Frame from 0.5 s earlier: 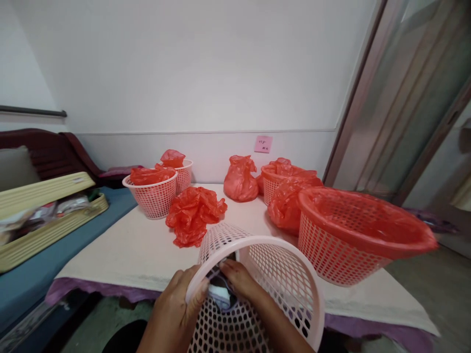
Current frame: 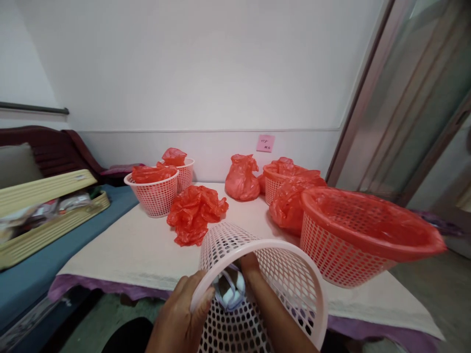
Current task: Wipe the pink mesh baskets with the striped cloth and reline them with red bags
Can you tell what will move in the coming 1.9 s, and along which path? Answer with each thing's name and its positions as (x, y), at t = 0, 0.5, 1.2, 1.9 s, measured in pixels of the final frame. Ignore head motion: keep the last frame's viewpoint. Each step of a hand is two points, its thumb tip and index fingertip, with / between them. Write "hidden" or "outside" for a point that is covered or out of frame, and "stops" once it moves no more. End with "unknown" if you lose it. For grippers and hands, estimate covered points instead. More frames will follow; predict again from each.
striped cloth: (230, 287) (226, 285) (242, 305) (237, 302)
left hand: (209, 288)/(214, 274) (206, 285)/(212, 268) (199, 277)/(204, 263) (203, 280)/(206, 264)
right hand: (234, 244)/(233, 247) (232, 243)/(228, 245) (231, 252)/(235, 268) (257, 266)/(250, 261)

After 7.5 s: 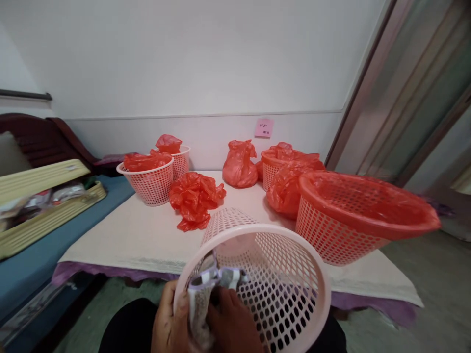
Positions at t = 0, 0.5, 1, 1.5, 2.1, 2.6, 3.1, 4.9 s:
striped cloth: (210, 292) (215, 285) (221, 278) (220, 296) (224, 284) (223, 289) (221, 294) hidden
right hand: (212, 311)/(205, 299) (223, 262)/(220, 250) (219, 305)/(216, 302) (225, 321)/(212, 310) (233, 274)/(226, 270) (220, 271)/(213, 263) (222, 320)/(210, 308) unknown

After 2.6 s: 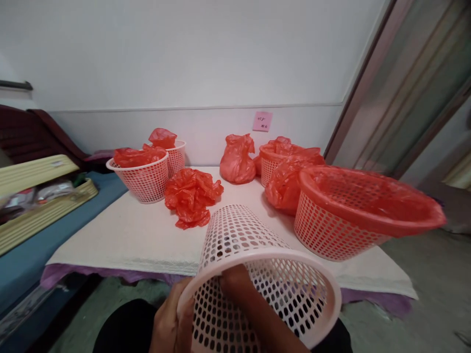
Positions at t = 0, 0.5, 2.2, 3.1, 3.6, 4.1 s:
striped cloth: (222, 290) (220, 297) hidden (223, 289) (223, 296) (223, 303)
left hand: (188, 295)/(198, 280) (202, 270)/(204, 259) (199, 266)/(202, 268) (198, 296)/(203, 275) (199, 297)/(207, 276) (203, 265)/(209, 251)
right hand: (218, 272)/(211, 263) (221, 324)/(209, 312) unknown

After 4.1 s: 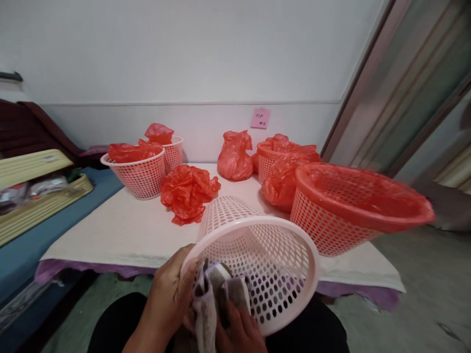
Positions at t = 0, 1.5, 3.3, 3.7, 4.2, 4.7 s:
pink mesh basket: (249, 267) (237, 264) (237, 264) (233, 261) (238, 256) (241, 262)
striped cloth: (217, 296) (208, 279) hidden (202, 297) (203, 293) (213, 263)
left hand: (196, 259)/(203, 245) (189, 277)/(190, 259) (184, 275)/(188, 256) (182, 251)/(186, 241) (184, 272)/(186, 258) (194, 274)/(195, 260)
right hand: (218, 322)/(210, 308) (202, 285)/(201, 273) unknown

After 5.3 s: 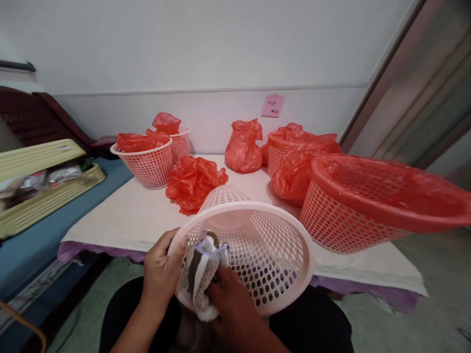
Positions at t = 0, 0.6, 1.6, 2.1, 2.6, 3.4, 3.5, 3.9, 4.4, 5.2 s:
pink mesh basket: (241, 253) (243, 250) (236, 249) (243, 255) (231, 252) (241, 249) (240, 253) (243, 258) (240, 252) (242, 254)
striped cloth: (205, 273) (207, 282) (203, 276) (208, 277) (213, 278) (207, 280) (202, 283) (228, 231) (207, 286) (202, 276)
left hand: (187, 238)/(188, 231) (196, 249)/(195, 241) (182, 253)/(185, 242) (201, 260)/(203, 248) (182, 245)/(186, 234) (187, 262)/(185, 245) (183, 258)/(184, 242) (192, 259)/(195, 245) (186, 242)/(191, 229) (183, 253)/(187, 241)
right hand: (211, 312)/(197, 282) (200, 314)/(191, 277) (201, 294)/(194, 277) (222, 233)/(221, 222) (225, 307)/(224, 301) (193, 319)/(187, 271) (199, 308)/(190, 286) (246, 232)/(243, 232) (220, 328)/(215, 301) (203, 308)/(194, 278)

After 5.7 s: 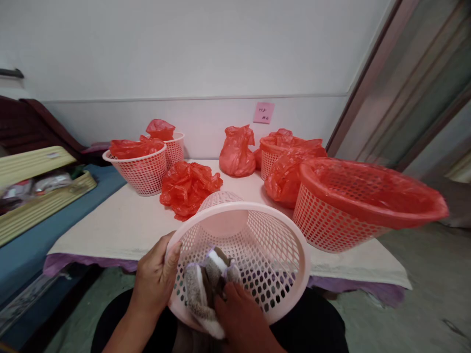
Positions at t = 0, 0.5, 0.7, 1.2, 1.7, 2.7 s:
pink mesh basket: (237, 261) (246, 255) (244, 262) (243, 268) (238, 261) (256, 277)
striped cloth: (208, 287) (206, 273) (201, 275) (221, 265) (206, 289) (225, 266)
left hand: (179, 244)/(184, 232) (186, 257)/(189, 243) (182, 265)/(188, 250) (183, 256)/(191, 242) (179, 243)/(185, 236) (191, 265)/(197, 252)
right hand: (219, 332)/(218, 306) (201, 322)/(199, 283) (190, 322)/(187, 286) (243, 284)/(235, 278) (212, 311)/(210, 297) (235, 284)/(229, 279)

